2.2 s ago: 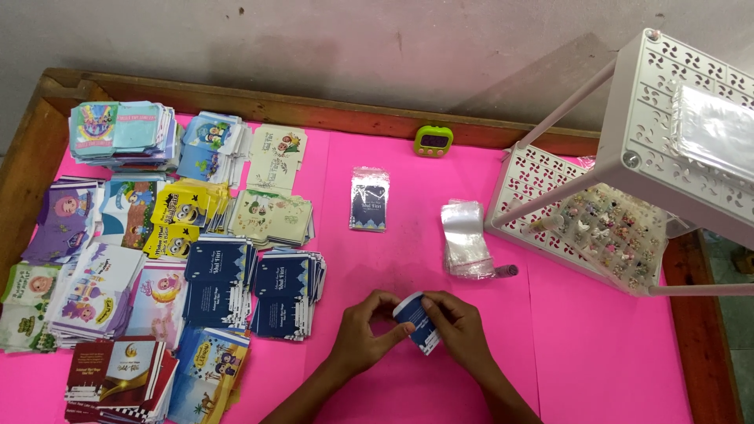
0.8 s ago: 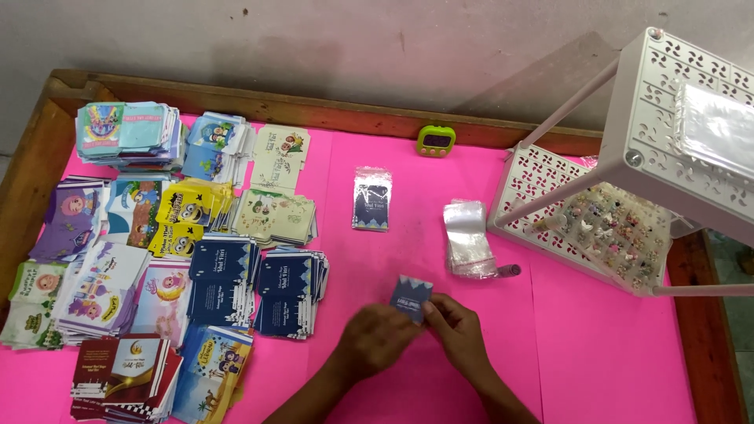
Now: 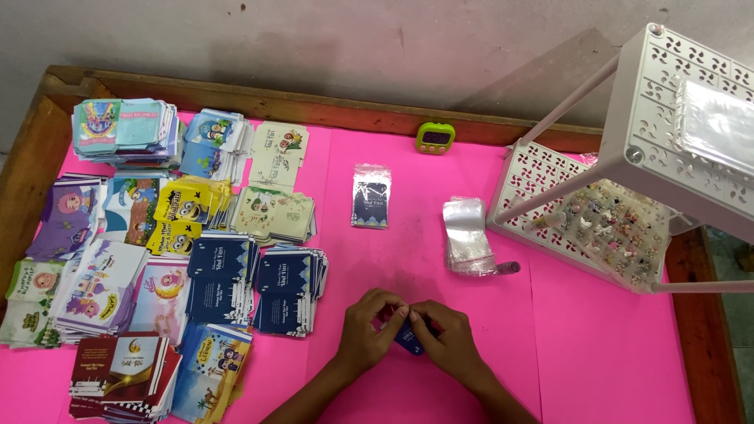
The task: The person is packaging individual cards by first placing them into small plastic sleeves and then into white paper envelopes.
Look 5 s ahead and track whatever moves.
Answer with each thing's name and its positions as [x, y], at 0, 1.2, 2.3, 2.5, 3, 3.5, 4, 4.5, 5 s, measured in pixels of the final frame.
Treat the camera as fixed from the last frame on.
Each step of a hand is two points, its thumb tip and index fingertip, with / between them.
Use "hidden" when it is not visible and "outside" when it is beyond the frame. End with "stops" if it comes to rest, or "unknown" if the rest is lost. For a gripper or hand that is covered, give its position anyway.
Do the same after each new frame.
folded navy blue envelope: [409, 332] [410, 322] [410, 322] [405, 312] [402, 291] [418, 286] [410, 278] [413, 294] [413, 294]
clear plastic sleeve: [467, 234] [467, 234] [467, 234] [467, 234] [467, 234] [467, 234] [467, 234] [467, 233] [408, 260]
left hand: [405, 308]/[405, 311] [395, 299]/[403, 300] [401, 302]/[403, 302] [388, 291]/[389, 289] [375, 280]/[378, 274] [406, 302]/[406, 298] [397, 298]/[398, 289] [394, 300]/[386, 280] [400, 303]/[392, 272]
right hand: [412, 315]/[404, 315] [416, 308]/[414, 305] [416, 312]/[411, 310] [425, 306]/[420, 304] [424, 305]/[425, 290] [416, 306]/[424, 287] [447, 287]/[455, 276] [448, 281]/[457, 252] [414, 310]/[424, 279]

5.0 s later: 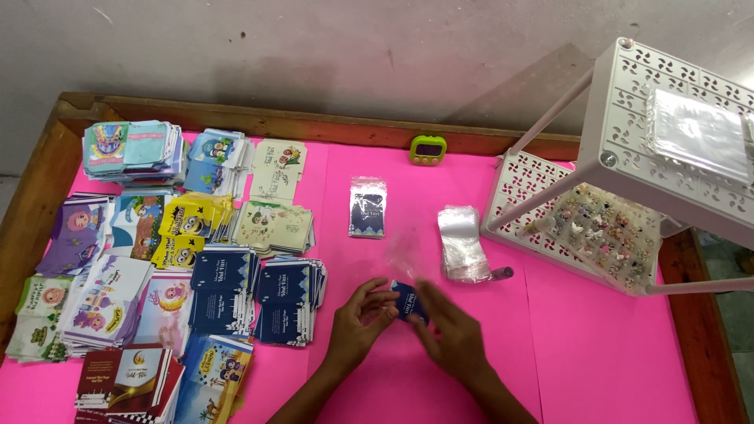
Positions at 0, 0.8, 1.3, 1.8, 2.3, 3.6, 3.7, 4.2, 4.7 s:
clear plastic sleeve: [403, 269] [359, 284] [354, 285] [355, 286] [356, 289] [398, 296] stops
left hand: [396, 311]/[388, 281] [372, 289]/[376, 283] [374, 291]/[378, 282] [372, 292]/[377, 282] [373, 293]/[375, 280] [391, 309]/[383, 280] [375, 300]/[376, 286] [382, 302]/[385, 293] [391, 306]/[390, 299]
right hand: [410, 318]/[418, 287] [419, 310]/[423, 303] [435, 305]/[441, 298] [434, 302]/[442, 295] [438, 307]/[447, 299] [421, 312]/[436, 297] [424, 310]/[439, 295] stops

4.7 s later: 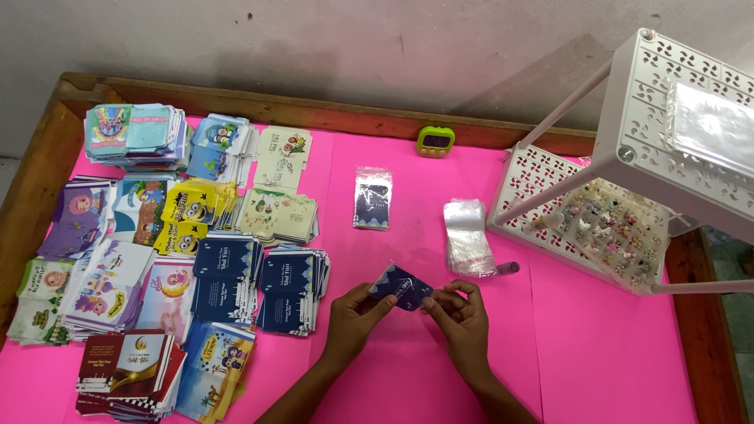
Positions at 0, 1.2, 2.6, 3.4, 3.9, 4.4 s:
folded navy blue envelope: [402, 289] [399, 295] [416, 301] [427, 305] [437, 325] [409, 282]
clear plastic sleeve: [406, 291] [406, 298] [416, 293] [429, 298] [439, 319] [409, 274]
left hand: [395, 300]/[394, 293] [385, 296]/[387, 284] [393, 304]/[397, 298] [407, 316]/[405, 317] [417, 331]/[416, 332] [394, 301]/[392, 299]
right hand: [428, 305]/[446, 291] [426, 308]/[443, 293] [430, 302]/[429, 298] [413, 315]/[416, 306] [439, 296]/[443, 290] [422, 306]/[424, 299]

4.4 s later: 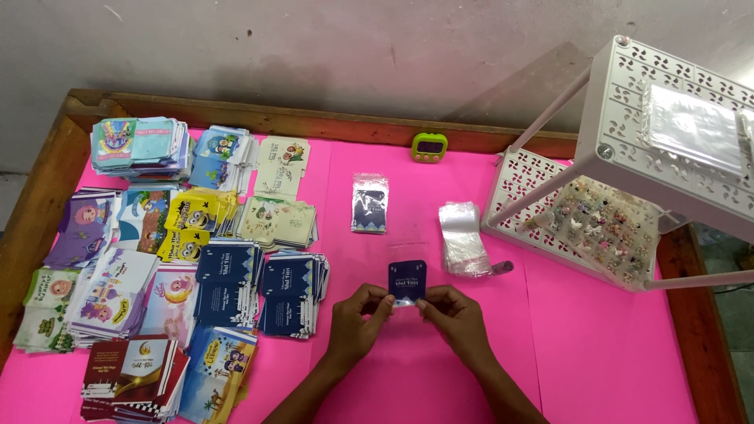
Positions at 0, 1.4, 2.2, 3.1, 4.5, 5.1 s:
folded navy blue envelope: [406, 283] [416, 307] [419, 311] [405, 284] [369, 211] [369, 212]
clear plastic sleeve: [406, 274] [420, 301] [424, 306] [405, 274] [369, 205] [369, 205]
left hand: [391, 300]/[390, 299] [396, 319]/[396, 315] [398, 312]/[400, 300] [386, 297]/[386, 288] stops
right hand: [419, 306]/[421, 299] [430, 303]/[437, 275] [437, 300]/[437, 291] [413, 307]/[415, 296] [381, 231]/[385, 218] [380, 234]/[381, 225]

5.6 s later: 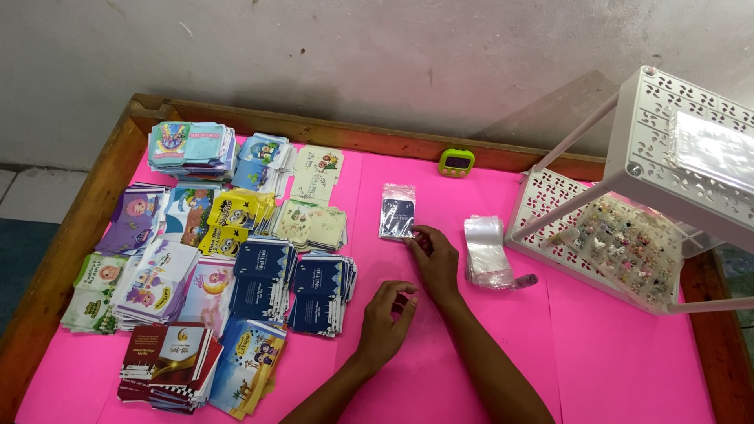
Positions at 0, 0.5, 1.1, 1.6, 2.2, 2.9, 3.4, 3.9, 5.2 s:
unfolded navy envelope with white back: [317, 294] [317, 294] [317, 294] [318, 283] [321, 281] [321, 282] [322, 281] [326, 285] [427, 316]
left hand: [414, 298]/[417, 291] [415, 300]/[417, 292] [372, 274]/[366, 264] [347, 287]/[332, 274] [352, 285]/[335, 273] [343, 282]/[339, 282] [341, 278]/[333, 282] [343, 277]/[339, 275] [440, 330]/[441, 299]
right hand: [409, 241]/[413, 229] [403, 245]/[413, 230] [415, 277]/[423, 259] [434, 317]/[432, 298] [431, 318]/[429, 301] [430, 318]/[429, 303] [431, 319]/[430, 304] [431, 319]/[430, 304] [516, 283]/[535, 281]

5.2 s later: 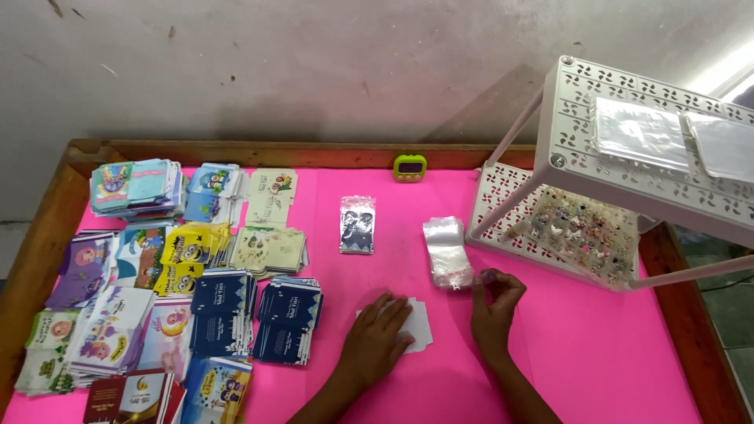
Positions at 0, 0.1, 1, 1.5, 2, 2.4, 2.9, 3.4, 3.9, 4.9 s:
unfolded navy envelope with white back: [396, 326] [392, 325] [376, 310] [376, 312] stops
small glue stick: [487, 278] [493, 278] [412, 339] [414, 344] [404, 305] [402, 303] [417, 336] [420, 332] [426, 327] [421, 320]
left hand: [411, 338]/[409, 306] [400, 333]/[410, 308] [386, 320]/[395, 311] [387, 319]/[391, 318] [389, 320]/[394, 312] [389, 321]/[391, 316] [388, 322]/[390, 316] [391, 323]/[386, 313] [398, 321]/[384, 315] [386, 318]/[393, 308]
right hand: [479, 282]/[496, 277] [485, 281]/[503, 276] [401, 340]/[403, 329] [400, 346]/[398, 335] [393, 308]/[395, 299] [391, 304]/[393, 297] [405, 336]/[406, 326] [407, 332]/[409, 322] [415, 327]/[418, 319] [409, 321]/[411, 313]

